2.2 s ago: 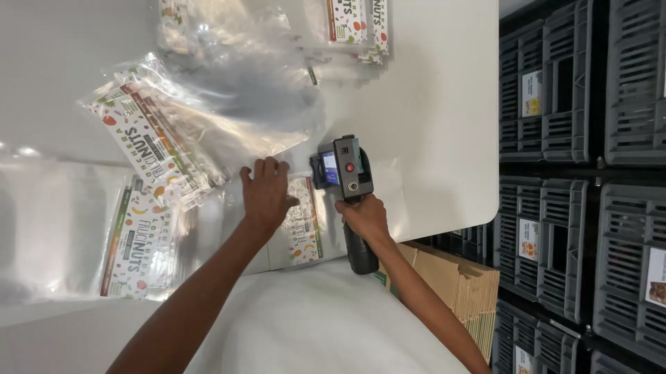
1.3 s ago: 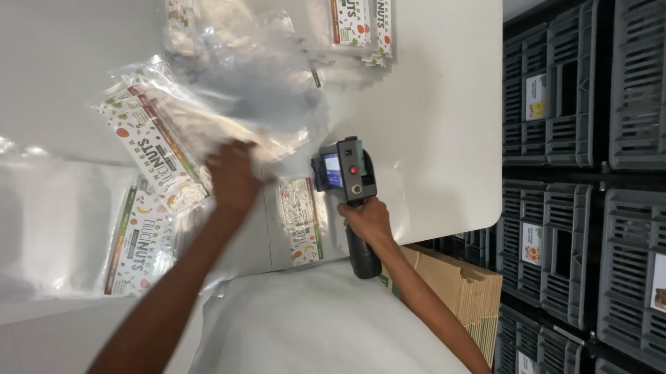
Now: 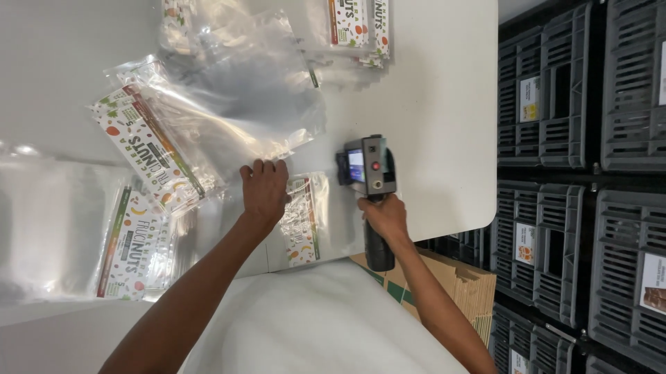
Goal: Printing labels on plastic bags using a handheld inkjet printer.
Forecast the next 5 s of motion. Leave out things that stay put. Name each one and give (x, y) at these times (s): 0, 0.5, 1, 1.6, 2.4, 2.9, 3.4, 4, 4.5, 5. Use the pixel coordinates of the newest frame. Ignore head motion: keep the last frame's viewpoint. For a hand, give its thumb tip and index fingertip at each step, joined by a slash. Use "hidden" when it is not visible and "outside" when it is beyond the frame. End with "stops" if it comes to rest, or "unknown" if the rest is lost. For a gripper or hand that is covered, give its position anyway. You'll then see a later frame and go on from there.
black handheld inkjet printer: (373, 187) (352, 194) (393, 189) (421, 154) (422, 147) stops
clear bag with printed header: (331, 214) (227, 135) (211, 127) hidden hidden hidden hidden hidden hidden hidden
clear bag with printed header: hidden (330, 218) (333, 217) (233, 145) hidden hidden hidden hidden hidden hidden
bunch of clear printed bags: (213, 116) (213, 116) (213, 116) (225, 127) (251, 153) (292, 169) (288, 130) (291, 7) (278, 17) (278, 17)
bunch of clear printed bags: hidden hidden hidden hidden hidden hidden hidden (61, 219) (55, 226) (267, 177)
left hand: (285, 199)/(279, 179) (152, 131)/(97, 96) (288, 203)/(280, 180) (167, 126)/(65, 108) (191, 148)/(178, 135) (228, 206)/(211, 157) (238, 104)/(258, 102) (132, 218)/(149, 168) (133, 227)/(148, 190) (223, 200)/(208, 179)
right hand: (356, 203)/(369, 208) (342, 214)/(345, 218) (375, 205)/(380, 205) (393, 159)/(404, 164) (323, 127)/(333, 107) (349, 191)/(362, 163) (335, 159)/(333, 89) (341, 30)/(337, 30) (298, 123)/(319, 104) (310, 192)/(339, 170)

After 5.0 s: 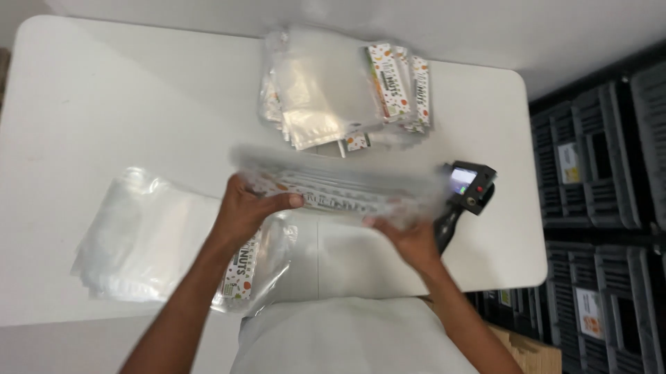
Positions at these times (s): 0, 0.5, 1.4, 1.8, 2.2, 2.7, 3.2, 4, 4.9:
black handheld inkjet printer: (463, 197) (463, 197) (463, 197) (460, 200) (528, 232) (424, 235) (391, 223) (439, 220) (399, 225)
bunch of clear printed bags: (338, 195) (364, 253) (377, 266) (365, 273) (377, 259) (377, 251) stops
clear bag with printed header: hidden hidden hidden hidden hidden (378, 252) (378, 252) (374, 241) (302, 145)
left hand: (310, 206)/(301, 191) (322, 265)/(316, 236) (331, 257)/(324, 253) (326, 264)/(320, 266) (352, 251)/(317, 230) (350, 228)/(332, 215) (350, 228)/(329, 214) (328, 204)/(327, 197) (351, 234)/(331, 212)
right hand: (366, 216)/(388, 204) (368, 250)/(356, 233) (450, 255)/(453, 248) (441, 215)/(444, 213) (503, 241)/(503, 238) (412, 253)/(415, 254) (382, 240)/(388, 245) (422, 237)/(424, 239) (391, 242)/(396, 245)

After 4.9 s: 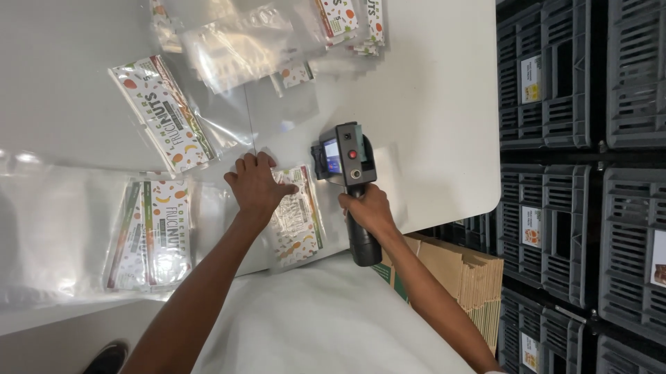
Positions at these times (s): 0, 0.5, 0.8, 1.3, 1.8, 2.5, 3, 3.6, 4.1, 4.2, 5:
black handheld inkjet printer: (351, 179) (376, 169) (376, 172) (338, 178) (379, 173) (334, 179) (379, 174) (340, 179) (373, 175) (357, 179) (377, 173)
clear bag with printed header: (331, 211) (329, 207) (243, 140) (213, 115) (213, 115) hidden hidden hidden hidden hidden hidden
clear bag with printed header: hidden hidden (328, 210) (328, 210) (322, 206) (208, 118) (208, 118) hidden hidden hidden hidden
clear bag with printed header: hidden hidden hidden hidden hidden (326, 211) (285, 181) (193, 119) (193, 119) hidden hidden
clear bag with printed header: hidden hidden hidden hidden hidden hidden (328, 212) (328, 212) (259, 166) (210, 122) (193, 122)
clear bag with printed header: hidden hidden hidden hidden hidden hidden hidden hidden (327, 213) (327, 213) (297, 195)
left hand: (298, 192)/(270, 168) (281, 164)/(276, 166) (135, 114)/(138, 111) (286, 194)/(267, 171) (266, 163)/(265, 163) (278, 197)/(268, 172) (238, 171)/(224, 156) (281, 194)/(270, 171) (192, 154)/(177, 142) (174, 138)/(121, 108) (245, 177)/(240, 160)
right hand: (342, 202)/(348, 203) (360, 194)/(366, 196) (365, 201)/(365, 204) (331, 203)/(337, 205) (359, 202)/(366, 200) (325, 202)/(332, 205) (359, 203)/(365, 203) (330, 202)/(338, 204) (362, 202)/(362, 205) (349, 205)/(351, 207) (357, 200)/(365, 199)

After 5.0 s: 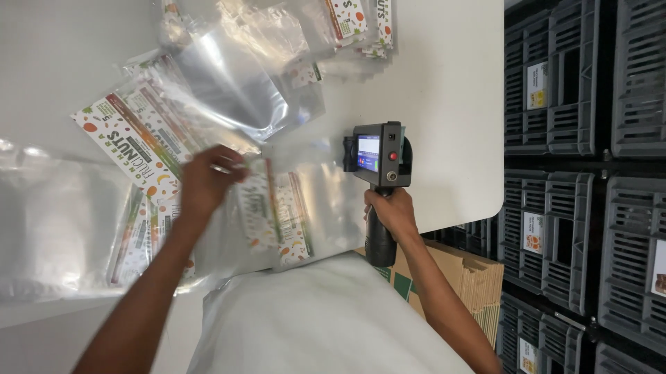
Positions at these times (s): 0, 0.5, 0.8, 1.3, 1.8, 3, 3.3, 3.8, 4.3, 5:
black handheld inkjet printer: (380, 176) (334, 181) (364, 175) (352, 179) (361, 174) (378, 177) (350, 184) (366, 177) (342, 184) (379, 177)
clear bag with printed header: (300, 195) (197, 122) (197, 122) hidden hidden hidden hidden hidden hidden hidden
clear bag with printed header: (331, 215) (331, 215) (325, 213) (221, 128) (196, 123) hidden hidden hidden hidden hidden
clear bag with printed header: hidden hidden hidden (326, 212) (327, 212) (195, 119) hidden hidden hidden hidden
clear bag with printed header: hidden hidden hidden hidden hidden (299, 191) (204, 122) (193, 122) hidden hidden
clear bag with printed header: hidden hidden hidden hidden hidden (330, 213) (330, 213) (327, 210) (193, 125) (193, 125)
left hand: (248, 176)/(243, 159) (274, 199)/(265, 171) (276, 188)/(270, 173) (175, 130)/(118, 98) (282, 190)/(274, 175) (249, 172)/(241, 158) (209, 145)/(136, 112) (284, 190)/(278, 180) (259, 173)/(226, 141) (270, 174)/(270, 173)
right hand: (359, 201)/(367, 201) (326, 204)/(333, 204) (347, 197)/(360, 195) (344, 205)/(347, 207) (348, 198)/(356, 201) (355, 203)/(363, 202) (342, 209)/(346, 210) (352, 201)/(359, 203) (331, 208)/(338, 210) (359, 202)/(366, 205)

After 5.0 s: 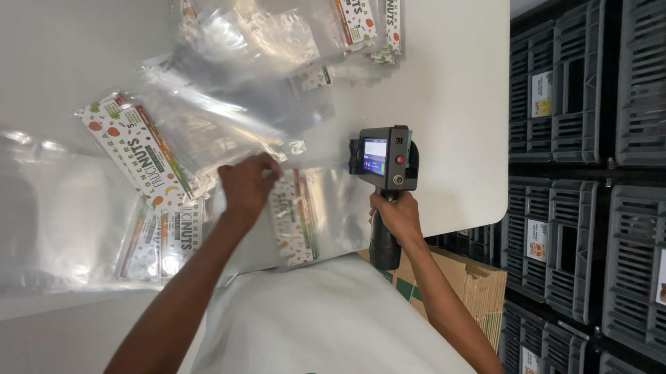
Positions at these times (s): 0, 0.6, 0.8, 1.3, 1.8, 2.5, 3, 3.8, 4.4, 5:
black handheld inkjet printer: (385, 180) (346, 185) (367, 181) (375, 183) (360, 184) (358, 187) (368, 181) (368, 184) (373, 181) (350, 188)
clear bag with printed header: (328, 211) (218, 133) (218, 133) hidden hidden hidden hidden hidden hidden hidden
clear bag with printed header: hidden (331, 215) (334, 213) (253, 144) (220, 125) hidden hidden hidden hidden hidden
clear bag with printed header: hidden hidden hidden (337, 214) (337, 214) (228, 133) (207, 130) hidden hidden hidden
clear bag with printed header: hidden hidden hidden hidden hidden (333, 214) (333, 214) (223, 128) (202, 124) hidden
clear bag with printed header: hidden hidden hidden hidden hidden hidden hidden (333, 214) (332, 212) (215, 131)
left hand: (278, 175)/(278, 174) (291, 199)/(280, 174) (288, 195)/(281, 174) (180, 131)/(172, 118) (290, 200)/(275, 176) (142, 117)/(123, 98) (287, 192)/(278, 172) (138, 103)/(130, 95) (285, 193)/(278, 176) (199, 140)/(125, 113)
right hand: (365, 204)/(372, 207) (336, 209)/(343, 210) (354, 204)/(363, 206) (361, 208)/(365, 214) (346, 205)/(357, 209) (350, 212)/(351, 214) (357, 205)/(362, 208) (358, 209)/(359, 211) (358, 206)/(365, 206) (342, 212)/(344, 212)

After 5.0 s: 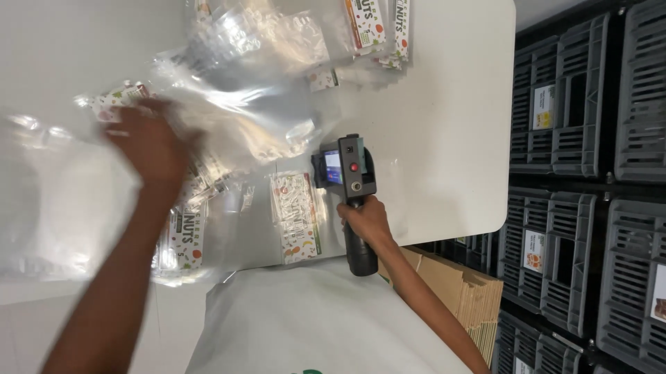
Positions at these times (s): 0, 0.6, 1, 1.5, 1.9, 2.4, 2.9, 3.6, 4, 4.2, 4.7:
black handheld inkjet printer: (352, 188) (386, 184) (349, 191) (385, 182) (410, 152) (409, 146) stops
bunch of clear printed bags: (331, 214) (331, 214) hidden hidden hidden (228, 128) (260, 132) (302, 163) (295, 183) (315, 159) outside
clear bag with printed header: (331, 214) (325, 208) (225, 128) (214, 125) hidden hidden hidden hidden hidden hidden hidden
clear bag with printed header: hidden hidden (329, 217) (328, 216) (225, 135) (230, 131) hidden hidden hidden hidden hidden
left hand: (204, 133)/(132, 102) (276, 176)/(275, 167) (182, 125)/(133, 96) (288, 199)/(281, 174) (163, 126)/(144, 106) (139, 86)/(77, 87) (202, 94)/(153, 83) (241, 188)/(223, 171) (250, 166)/(254, 119) (193, 127)/(174, 85) (206, 221)/(163, 174)
right hand: (342, 211)/(344, 212) (365, 207)/(372, 209) (337, 214)/(345, 214) (364, 202)/(374, 201) (393, 171)/(390, 174) (380, 169)/(396, 149) (320, 130)/(331, 124) (363, 197)/(366, 168) (339, 171)/(328, 155) (360, 135)/(365, 123) (372, 34)/(368, 35)

